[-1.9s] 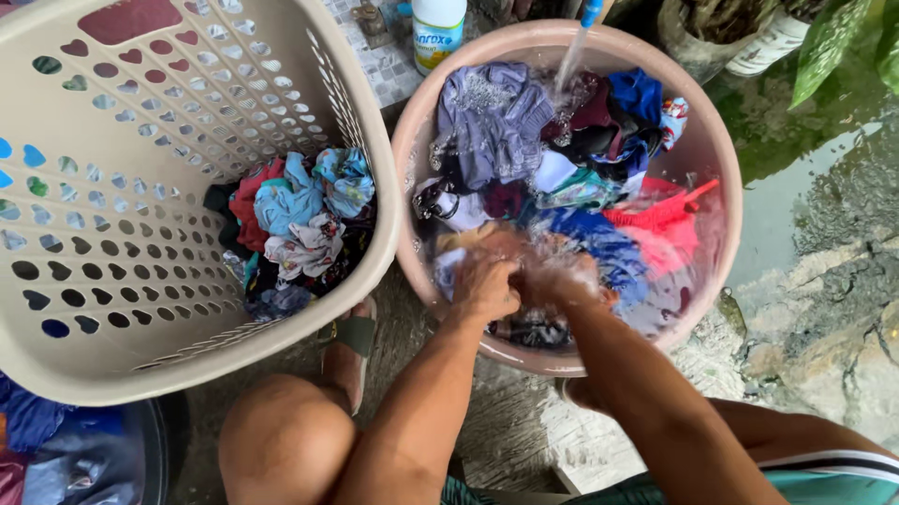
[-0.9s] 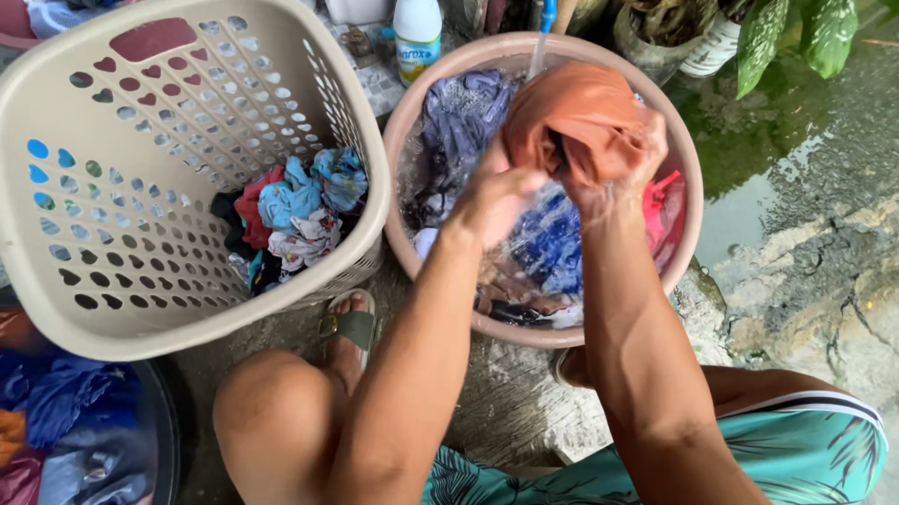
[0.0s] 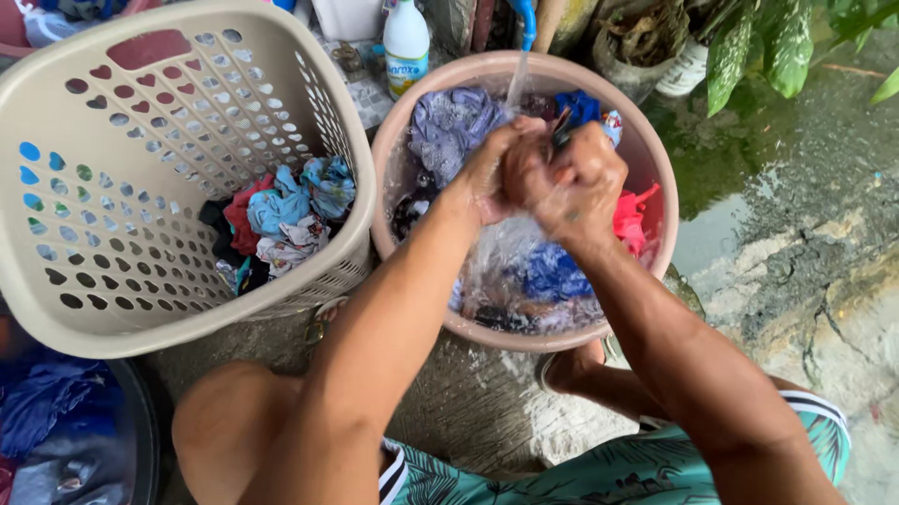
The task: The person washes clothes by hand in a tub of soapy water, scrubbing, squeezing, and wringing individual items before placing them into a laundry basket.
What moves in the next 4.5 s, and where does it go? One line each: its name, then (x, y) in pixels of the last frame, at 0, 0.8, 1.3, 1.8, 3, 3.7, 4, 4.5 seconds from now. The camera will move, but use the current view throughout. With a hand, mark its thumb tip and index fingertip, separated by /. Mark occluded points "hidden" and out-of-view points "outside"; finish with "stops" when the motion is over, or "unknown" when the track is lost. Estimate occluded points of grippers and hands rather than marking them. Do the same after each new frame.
rust-orange garment: (545, 161) (515, 198) (509, 186) (288, 161) (217, 202) stops
small mustard-yellow cloth: (453, 238) (453, 238) (453, 238) (453, 238) (525, 203) (509, 253) (530, 216) hidden
left hand: (532, 113)/(549, 132) (575, 205)/(558, 205) (555, 162)/(533, 167) (241, 62)/(216, 54) (515, 166)/(521, 175) (485, 219)/(494, 229) (497, 182)/(511, 201) (516, 234)/(490, 229)
right hand: (536, 150)/(564, 175) (504, 246)/(507, 237) (480, 246)/(503, 228) (306, 187)/(302, 144) (529, 229)/(522, 210) (507, 236)/(500, 235) (515, 183)/(522, 196) (498, 282)/(510, 260)

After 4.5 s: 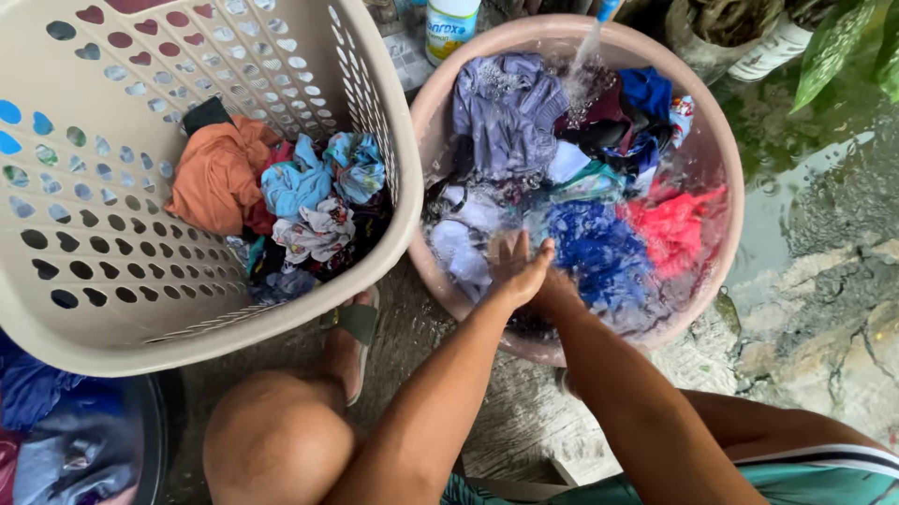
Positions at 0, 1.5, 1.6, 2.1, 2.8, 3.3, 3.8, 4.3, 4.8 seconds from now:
small mustard-yellow cloth: hidden (603, 185) (599, 148) (304, 194) (224, 265) stops
pale lavender cloth: (457, 252) (457, 252) (457, 252) (457, 252) (464, 218) (548, 188) (538, 242) (540, 239) (572, 217)
left hand: (549, 240)/(518, 226) (626, 141)/(615, 169) (613, 107)/(608, 137) (332, 112)/(267, 65) (491, 219)/(485, 212) (478, 170)/(518, 181) (512, 218)/(508, 221) (502, 207)/(507, 213) (541, 187)/(546, 200)
right hand: (519, 284)/(535, 260) (567, 202)/(614, 210) (562, 186)/(612, 180) (398, 194)/(399, 125) (477, 251)/(478, 237) (573, 174)/(560, 154) (554, 253)/(546, 236) (558, 224)/(544, 213) (562, 207)/(570, 204)

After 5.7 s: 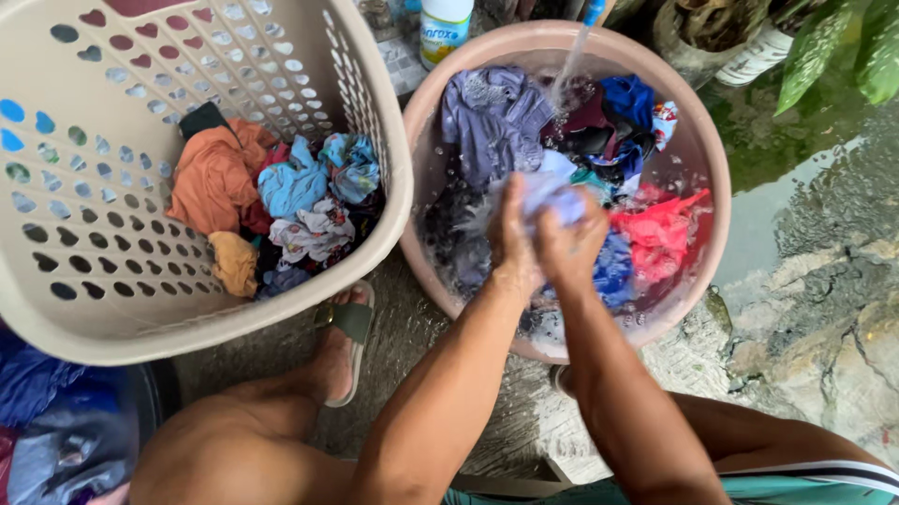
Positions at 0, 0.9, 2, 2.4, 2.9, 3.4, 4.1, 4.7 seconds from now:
pale lavender cloth: (548, 203) (538, 224) (521, 212) (512, 204) (502, 194) (491, 185) (278, 134) (278, 134)
royal blue cloth: (611, 268) (611, 268) (611, 268) (611, 268) (611, 268) (611, 268) (611, 268) (579, 240)
left hand: (510, 183)/(532, 186) (496, 179)/(518, 194) (621, 199)/(616, 218) (633, 244)/(613, 248) (624, 283)/(603, 274) (612, 186)/(596, 196) (473, 160)/(466, 154) (521, 272)/(518, 262)
right hand: (551, 203)/(554, 201) (561, 206)/(543, 205) (537, 284)/(546, 278) (539, 297)/(538, 273) (544, 308)/(539, 290) (499, 272)/(510, 260) (472, 193)/(470, 181) (555, 269)/(575, 230)

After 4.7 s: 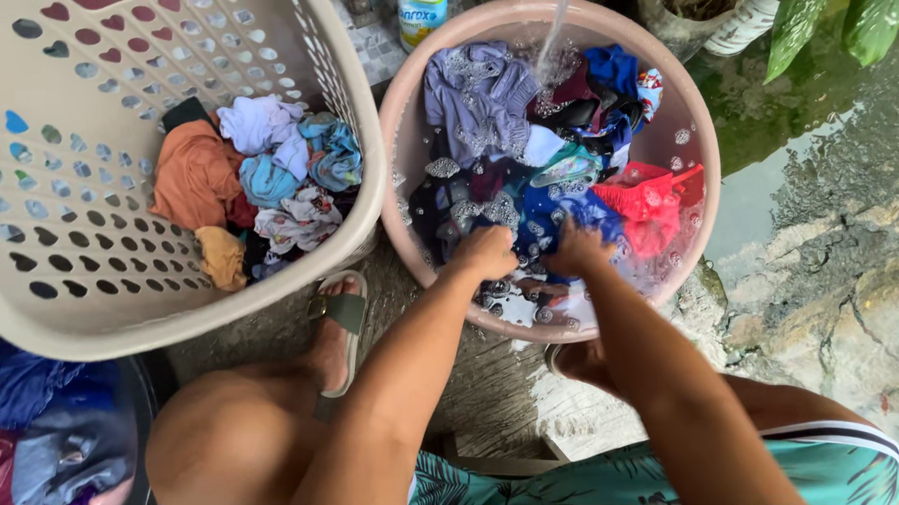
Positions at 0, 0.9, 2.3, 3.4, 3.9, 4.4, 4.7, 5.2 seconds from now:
royal blue cloth: (565, 224) (604, 191) (566, 197) (571, 154) (525, 219) (593, 181) (571, 167) (548, 227)
left hand: (508, 259)/(506, 248) (543, 145)/(538, 158) (524, 191)/(506, 186) (543, 151)/(555, 161) (506, 246)/(489, 221) (530, 212)/(530, 179) (558, 158)/(555, 126) (506, 267)/(505, 240)
right hand: (545, 255)/(564, 215) (646, 170)/(653, 156) (589, 166)/(598, 164) (584, 127)/(601, 137) (520, 270)/(512, 243) (646, 176)/(628, 159) (629, 182)/(624, 168) (530, 266)/(533, 254)

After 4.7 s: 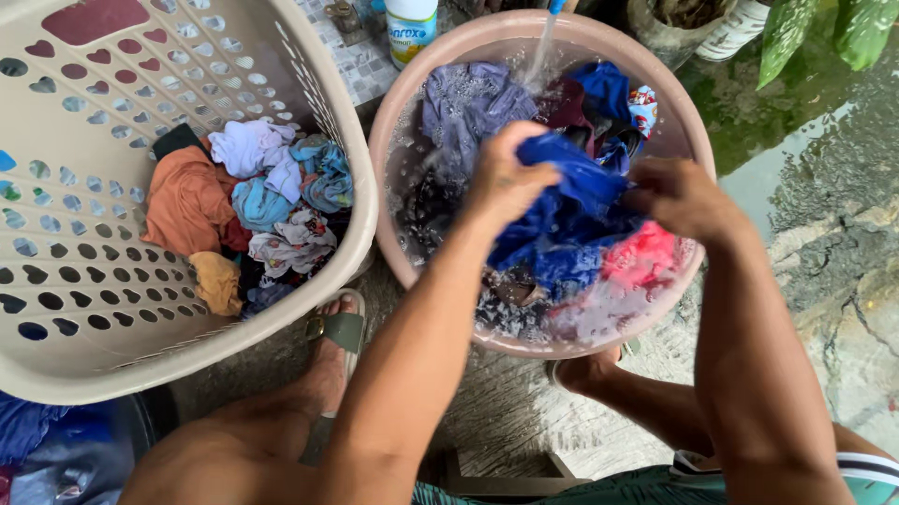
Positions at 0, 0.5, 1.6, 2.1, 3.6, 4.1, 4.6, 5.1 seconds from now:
royal blue cloth: (569, 189) (551, 248) (583, 121) (558, 184) hidden (417, 127) (233, 158) (233, 158)
left hand: (556, 180)/(551, 148) (508, 285)/(506, 258) (541, 155)/(563, 113) (565, 155)/(571, 156) (609, 266)/(607, 245) (402, 130)/(378, 113) (464, 257)/(463, 228) (547, 266)/(540, 254)
right hand: (630, 200)/(624, 186) (532, 283)/(534, 270) (648, 132)/(627, 108) (611, 158)/(610, 164) (517, 264)/(507, 251) (352, 291)/(384, 270) (510, 229)/(493, 204) (567, 268)/(588, 258)

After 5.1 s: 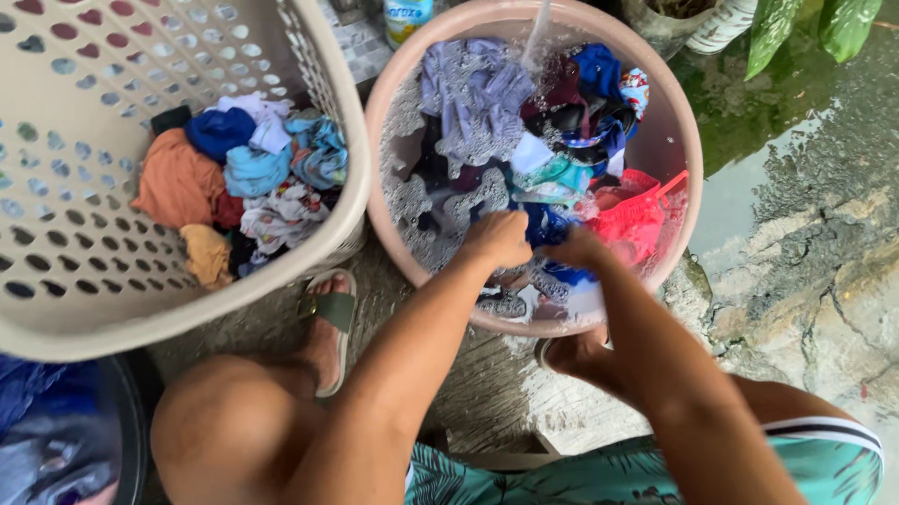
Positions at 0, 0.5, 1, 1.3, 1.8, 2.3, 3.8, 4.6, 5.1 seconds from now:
royal blue cloth: (548, 231) (578, 173) (538, 213) (511, 223) (544, 169) (498, 195) (515, 217) (560, 166) (559, 181)
left hand: (525, 243)/(519, 232) (523, 122)/(560, 139) (515, 200)/(500, 186) (517, 229)/(499, 212) (502, 144)/(525, 150) (498, 191)/(473, 192) (489, 177)/(489, 183) (555, 117)/(570, 140) (623, 174)/(608, 187)
right hand: (546, 250)/(566, 240) (590, 167)/(595, 120) (554, 214)/(556, 180) (508, 255)/(503, 239) (557, 175)/(562, 156) (503, 244)/(493, 217) (532, 201)/(520, 193) (558, 157)/(576, 153) (532, 244)/(549, 237)

